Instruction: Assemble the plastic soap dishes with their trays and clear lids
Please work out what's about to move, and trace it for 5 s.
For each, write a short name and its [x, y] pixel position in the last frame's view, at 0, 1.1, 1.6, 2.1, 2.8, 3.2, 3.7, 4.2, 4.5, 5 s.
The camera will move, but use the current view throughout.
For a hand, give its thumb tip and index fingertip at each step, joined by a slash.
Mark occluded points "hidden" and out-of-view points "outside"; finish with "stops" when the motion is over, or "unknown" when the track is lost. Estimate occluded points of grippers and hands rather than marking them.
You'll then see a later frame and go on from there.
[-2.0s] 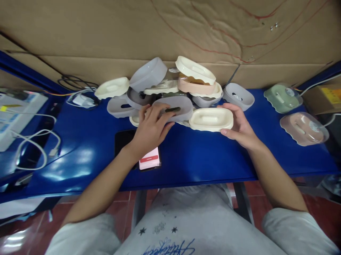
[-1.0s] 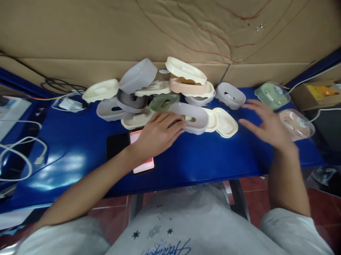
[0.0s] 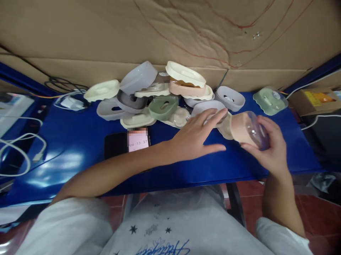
pink slotted soap dish: [245, 129] [182, 143] [180, 134] [181, 133] [210, 109] [207, 108] stops
clear plastic lid: [258, 130] [227, 94] [230, 94] stops
cream scalloped tray: hidden hidden [184, 151] [183, 149] [177, 132] [174, 121] [169, 112] stops
green slotted soap dish: [270, 102] [270, 102] [270, 102] [270, 102] [270, 102] [270, 102] [270, 102] [270, 102] [270, 102] [289, 72]
clear plastic lid: [273, 99] [273, 99] [273, 99] [273, 99] [273, 99] [273, 99] [273, 99] [273, 99] [273, 99] [305, 69]
left hand: [224, 145]/[230, 112] [186, 162]/[183, 125] [181, 159]/[172, 116] [183, 157]/[171, 114] [170, 131]/[167, 119] [160, 120]/[159, 110] [158, 120]/[152, 101] [170, 134]/[177, 127] [171, 138]/[180, 131] [179, 148]/[172, 117]
right hand: [239, 145]/[258, 119] [224, 110]/[218, 99] [190, 154]/[180, 139] [191, 149]/[181, 137] [223, 117]/[216, 111] [198, 131]/[193, 124] [190, 136]/[178, 127] [199, 130]/[191, 121] [270, 102]/[297, 83] [280, 96]/[321, 74]

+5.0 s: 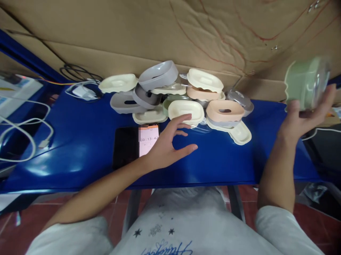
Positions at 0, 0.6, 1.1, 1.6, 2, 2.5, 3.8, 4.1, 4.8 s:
green slotted soap dish: [303, 85] [197, 133] [200, 151] [199, 153] [199, 152] [197, 146] [228, 108] stops
clear plastic lid: [319, 84] [197, 127] [194, 116] [187, 114] stops
cream scalloped tray: [287, 84] hidden hidden hidden hidden hidden [182, 58] [184, 61] [188, 68]
left hand: [196, 147]/[194, 116] [197, 149]/[180, 107] [201, 168]/[198, 139] [202, 171]/[201, 152] [202, 170]/[201, 150] [200, 166]/[191, 133] [175, 55]/[171, 31] [182, 65]/[179, 39] [183, 131]/[187, 129]
right hand: [291, 106]/[332, 89] [207, 148]/[204, 117] [198, 131]/[205, 107] [194, 124]/[192, 112] [196, 130]/[191, 115] [200, 166]/[195, 149] [227, 124]/[228, 109] [226, 125]/[227, 109] [229, 129]/[233, 119]

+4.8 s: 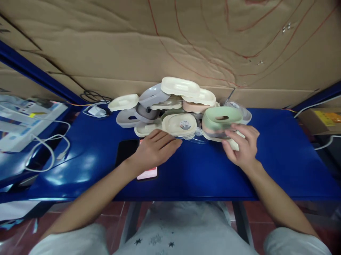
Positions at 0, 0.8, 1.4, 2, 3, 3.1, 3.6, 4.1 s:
cream scalloped tray: [179, 125] [178, 125] [158, 137] [193, 175] hidden hidden hidden hidden
green slotted soap dish: [222, 118] [222, 118] [222, 118] [222, 119] [197, 162] [197, 162] [192, 154] [183, 158]
left hand: [176, 144]/[180, 141] [167, 136]/[172, 127] [139, 158]/[152, 147] [170, 185]/[181, 185] [185, 173]/[189, 172] [185, 172]/[187, 173] [183, 167]/[185, 164] [174, 139]/[179, 124]
right hand: [222, 140]/[222, 132] [196, 145]/[187, 135] [188, 134]/[181, 123] [213, 134]/[208, 121] [192, 177]/[194, 176] [191, 177]/[194, 176] [190, 172]/[184, 163] [189, 177]/[182, 168]

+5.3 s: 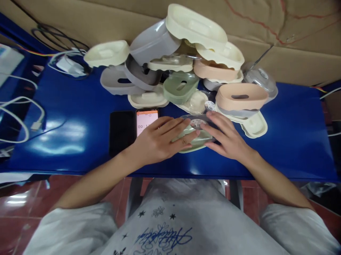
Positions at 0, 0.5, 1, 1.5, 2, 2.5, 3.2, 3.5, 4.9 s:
pink slotted soap dish: [241, 97] [241, 97] [241, 97] [241, 97] [241, 97] [241, 97] [241, 97] [240, 97] [202, 136]
green slotted soap dish: [192, 140] [188, 143] [194, 138] [196, 136] [195, 135] [233, 139] [282, 126] [289, 127] [289, 127]
clear plastic lid: [193, 131] [190, 134] [195, 133] [197, 132] [197, 131] [238, 136] [286, 123] [293, 124] [293, 124]
left hand: [186, 144]/[199, 134] [185, 155]/[197, 138] [185, 153]/[202, 132] [184, 149]/[198, 128] [184, 149]/[196, 126] [189, 152]/[201, 132] [188, 137]/[196, 126] [183, 128]/[189, 118] [194, 34]/[178, 27]
right hand: [203, 146]/[202, 126] [199, 155]/[193, 129] [206, 148]/[197, 132] [205, 149]/[193, 138] [201, 150]/[190, 138] [234, 158]/[245, 145] [264, 125]/[282, 105] [245, 111]/[243, 100] [206, 153]/[199, 146]

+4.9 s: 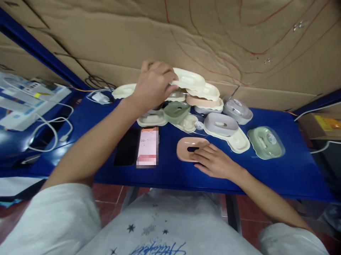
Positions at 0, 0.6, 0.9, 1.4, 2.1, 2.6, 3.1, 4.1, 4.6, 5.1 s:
pink slotted soap dish: [193, 149] [216, 148] [203, 144] [190, 151] [194, 150] [192, 154] [192, 154] [193, 160] [192, 153] [191, 149]
cream scalloped tray: [186, 79] [185, 151] [189, 153] [188, 163] hidden hidden hidden hidden hidden hidden
clear plastic lid: [198, 126] [198, 126] [198, 126] [198, 126] [198, 126] [198, 126] [198, 127] [192, 151] [192, 148] [191, 146]
left hand: [182, 84]/[174, 79] [175, 162]/[177, 160] [182, 162]/[188, 159] [181, 162]/[187, 160] [185, 161]/[187, 158] [186, 140]/[190, 137] [190, 133]/[197, 128] [186, 169]/[190, 154] [184, 158]/[187, 154] [183, 156]/[191, 152]
right hand: [196, 164]/[190, 158] [221, 158]/[220, 152] [205, 159]/[201, 154] [196, 164]/[188, 162] [209, 149]/[204, 146] [211, 142]/[208, 139] [213, 141]/[210, 137] [201, 177]/[193, 143] [199, 169]/[191, 147] [199, 165]/[189, 149]

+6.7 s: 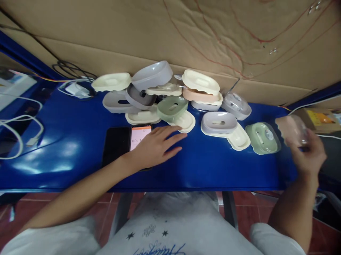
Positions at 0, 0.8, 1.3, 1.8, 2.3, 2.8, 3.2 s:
pink slotted soap dish: [290, 131] [279, 134] stops
clear plastic lid: [297, 130] [283, 131] stops
green slotted soap dish: [172, 108] [176, 121] [167, 123] [180, 145] [193, 149] [194, 144] [194, 147]
cream scalloped tray: [201, 81] [201, 81] [215, 117] [190, 158] hidden hidden hidden
left hand: [179, 145]/[184, 134] [170, 126]/[169, 124] [158, 130]/[164, 126] [167, 153]/[177, 151] [180, 163]/[185, 163] [179, 157]/[186, 157] [178, 158]/[186, 159]
right hand: [278, 138]/[300, 129] [226, 107]/[225, 89] [216, 138]/[215, 132] [200, 171]/[195, 162] [208, 166]/[204, 154] [206, 161]/[202, 151] [206, 163]/[202, 152]

